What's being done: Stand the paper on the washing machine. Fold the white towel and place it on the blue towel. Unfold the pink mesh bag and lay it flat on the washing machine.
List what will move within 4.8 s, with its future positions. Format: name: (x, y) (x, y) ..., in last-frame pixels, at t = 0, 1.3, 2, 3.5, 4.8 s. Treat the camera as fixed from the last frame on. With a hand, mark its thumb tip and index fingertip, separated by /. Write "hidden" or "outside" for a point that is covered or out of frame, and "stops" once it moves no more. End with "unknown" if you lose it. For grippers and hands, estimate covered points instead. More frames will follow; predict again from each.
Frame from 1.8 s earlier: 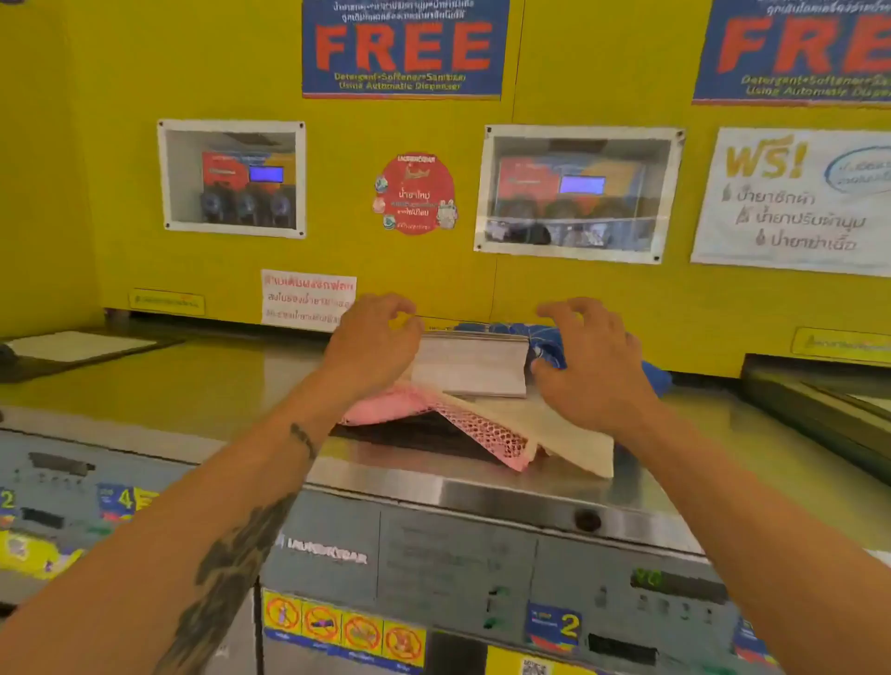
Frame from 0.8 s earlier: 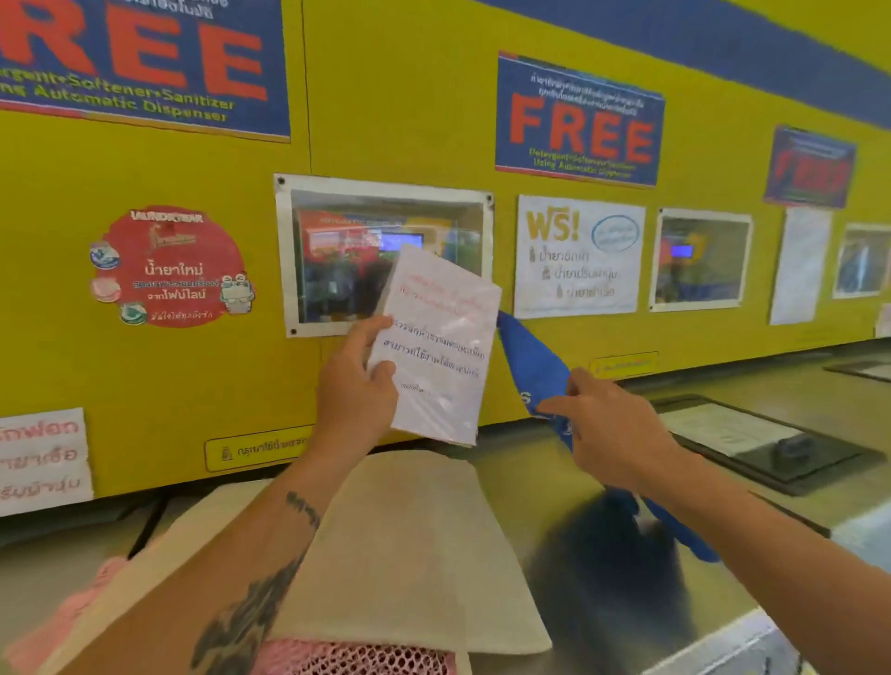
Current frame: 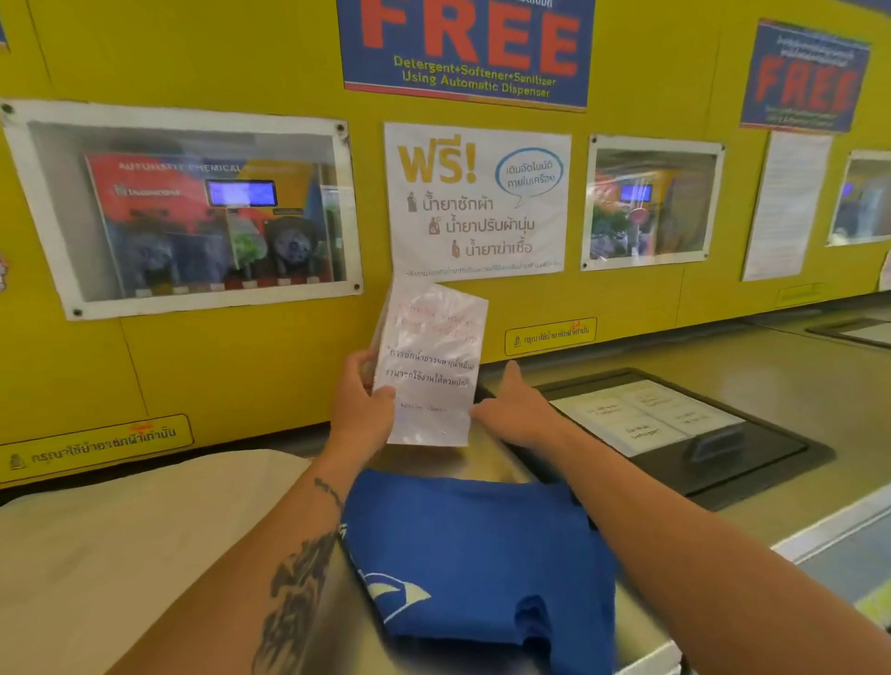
white towel: (125, 557) (159, 611) (90, 604) (472, 510) (332, 514)
left hand: (386, 387)/(377, 352) (135, 598)/(154, 563) (17, 634)/(69, 551) (376, 533)/(373, 500) outside
right hand: (475, 416)/(512, 363) (281, 570)/(265, 503) (180, 584)/(182, 549) (429, 488)/(417, 482) (83, 510)/(56, 471)

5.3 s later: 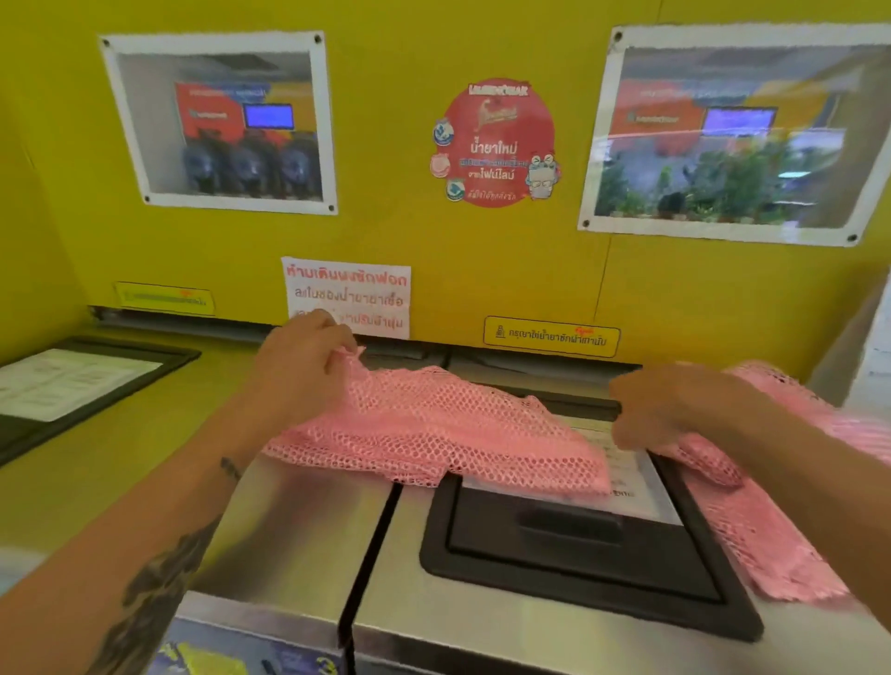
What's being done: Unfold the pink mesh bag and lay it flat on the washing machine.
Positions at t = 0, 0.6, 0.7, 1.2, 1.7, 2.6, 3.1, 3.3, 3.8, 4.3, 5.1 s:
pink mesh bag: (432, 429) (338, 317) (346, 328) (422, 481) (344, 448) (359, 426) (377, 474) (378, 474) (385, 498) (372, 487) (373, 486)
left hand: (341, 360)/(357, 355) (226, 286)/(229, 266) (247, 310)/(234, 301) (366, 410)/(363, 388) (262, 412)/(243, 388) (352, 458)/(377, 428) (333, 414)/(337, 393) (333, 462)/(320, 423) unknown
right hand: (601, 428)/(594, 399) (439, 272)/(423, 265) (439, 282)/(430, 285) (464, 421)/(428, 390) (487, 418)/(449, 377) (457, 484)/(413, 434) (431, 456)/(439, 404) (465, 476)/(451, 410) (429, 474)/(416, 426) (400, 426)/(402, 404) (388, 412)/(410, 369)

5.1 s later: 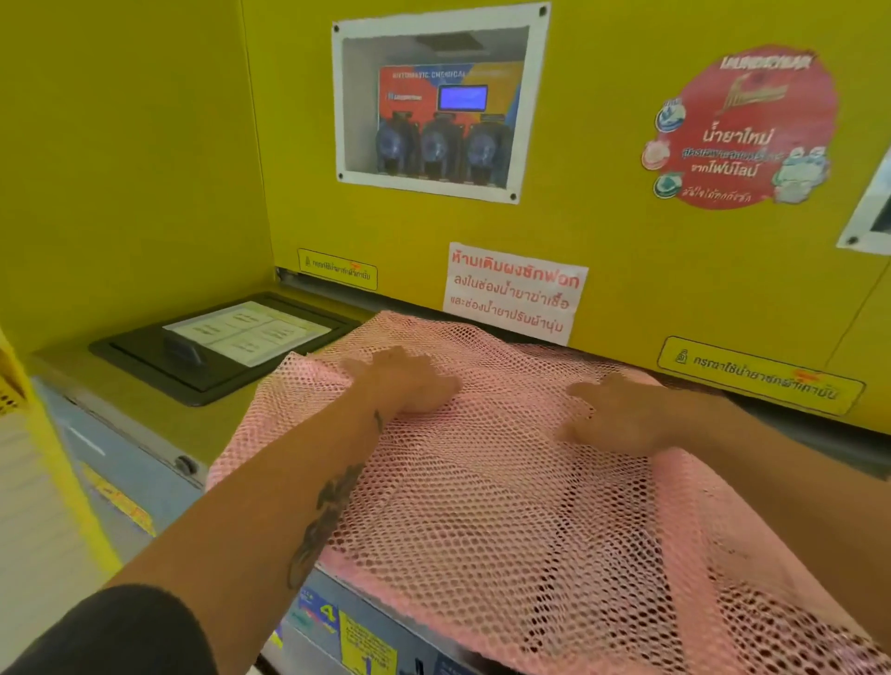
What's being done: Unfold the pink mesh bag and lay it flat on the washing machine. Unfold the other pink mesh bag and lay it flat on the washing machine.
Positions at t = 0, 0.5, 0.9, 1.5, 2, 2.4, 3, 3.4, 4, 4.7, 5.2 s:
pink mesh bag: (508, 494) (564, 491) (533, 525) (555, 553) outside stops
left hand: (457, 378)/(423, 364) (458, 365)/(447, 345) (400, 362)/(397, 353) (395, 417)/(361, 390) (854, 433)/(859, 399) outside outside (777, 473)/(766, 443) (699, 376)/(684, 360) (862, 339)/outside (798, 438)/(702, 385)
right hand: (548, 426)/(567, 380) (641, 444)/(675, 417) (571, 463)/(593, 417) (653, 474)/(653, 421) outside outside outside outside outside outside/(862, 345) outside

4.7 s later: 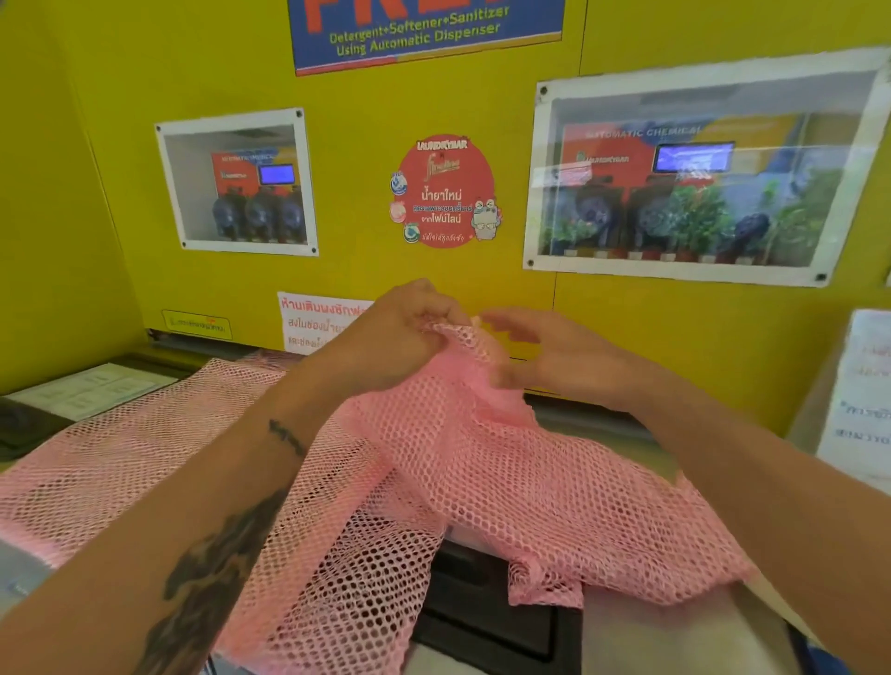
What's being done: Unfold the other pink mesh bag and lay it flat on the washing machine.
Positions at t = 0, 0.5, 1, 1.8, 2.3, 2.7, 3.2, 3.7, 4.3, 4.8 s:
pink mesh bag: (522, 473) (548, 443) (591, 468) (594, 453) (406, 415) (404, 428) (405, 459) (382, 418) (370, 441) (300, 377)
left hand: (450, 336)/(474, 328) (450, 413)/(426, 384) (513, 347)/(524, 317) (498, 357)/(517, 336) (243, 290)/(255, 264) (277, 318)/(259, 308) (339, 493)/(355, 480) (325, 360)/(326, 374) (316, 389)/(346, 357) (135, 300)/(143, 271)
right hand: (482, 382)/(470, 340) (525, 282)/(526, 284) (548, 363)/(554, 319) (633, 328)/(600, 308) (529, 350)/(519, 350) (526, 354)/(519, 345) (455, 529)/(440, 479) (406, 343)/(397, 333) (371, 388)/(385, 348) (421, 383)/(402, 379)

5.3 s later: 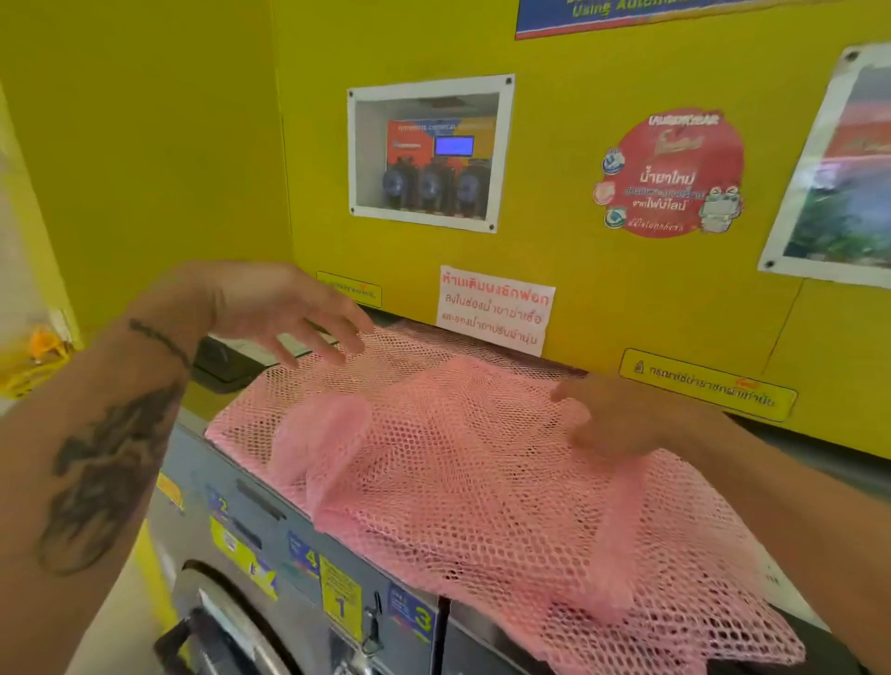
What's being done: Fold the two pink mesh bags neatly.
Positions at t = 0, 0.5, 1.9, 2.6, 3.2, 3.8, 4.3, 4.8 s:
pink mesh bag: (508, 494) (529, 477) (379, 413) (392, 432) (489, 438) (515, 453) (503, 456) (511, 452)
left hand: (359, 328)/(370, 340) (404, 374)/(401, 384) (286, 367)/(276, 336) (306, 353)/(302, 329) (420, 453)/(440, 417) (575, 469)/(602, 487) (664, 601)/(636, 561) (655, 587)/(639, 596)
right hand: (568, 439)/(550, 409) (562, 426)/(542, 401) (385, 327)/(390, 295) (405, 356)/(409, 331) (605, 469)/(552, 430) (678, 444)/(683, 456) (713, 461)/(707, 463) (630, 451)/(627, 440)

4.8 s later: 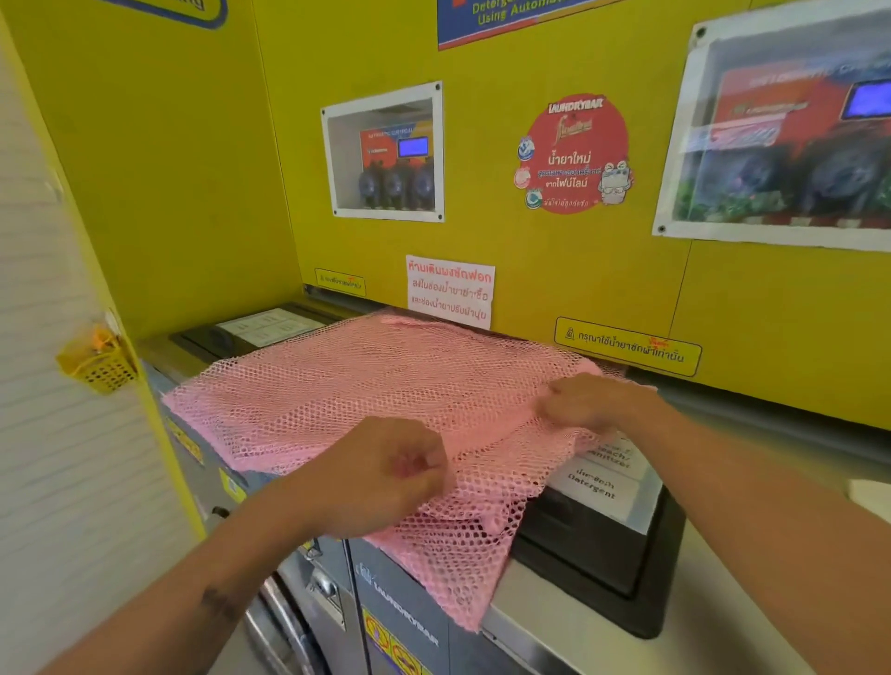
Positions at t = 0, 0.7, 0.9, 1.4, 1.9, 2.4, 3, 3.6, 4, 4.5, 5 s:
pink mesh bag: (404, 397) (433, 411) (422, 413) (366, 405) (345, 398) (353, 394) (344, 392) (370, 395) (391, 409) (388, 397) (407, 392)
left hand: (456, 478)/(446, 485) (365, 416)/(383, 428) (251, 377)/(270, 373) (218, 363)/(226, 372) (243, 358)/(233, 366) (248, 339)/(251, 333) (218, 369)/(217, 372) (245, 341)/(259, 333) (285, 364)/(294, 353) (487, 438)/(494, 429) (495, 503)/(516, 448)
right hand: (532, 402)/(549, 396) (515, 400)/(531, 386) (475, 401)/(474, 364) (310, 390)/(302, 355) (277, 374)/(281, 353) (278, 374)/(291, 333) (285, 359)/(282, 347) (299, 345)/(309, 330) (403, 346)/(409, 332) (565, 401)/(546, 389) (598, 422)/(555, 393)

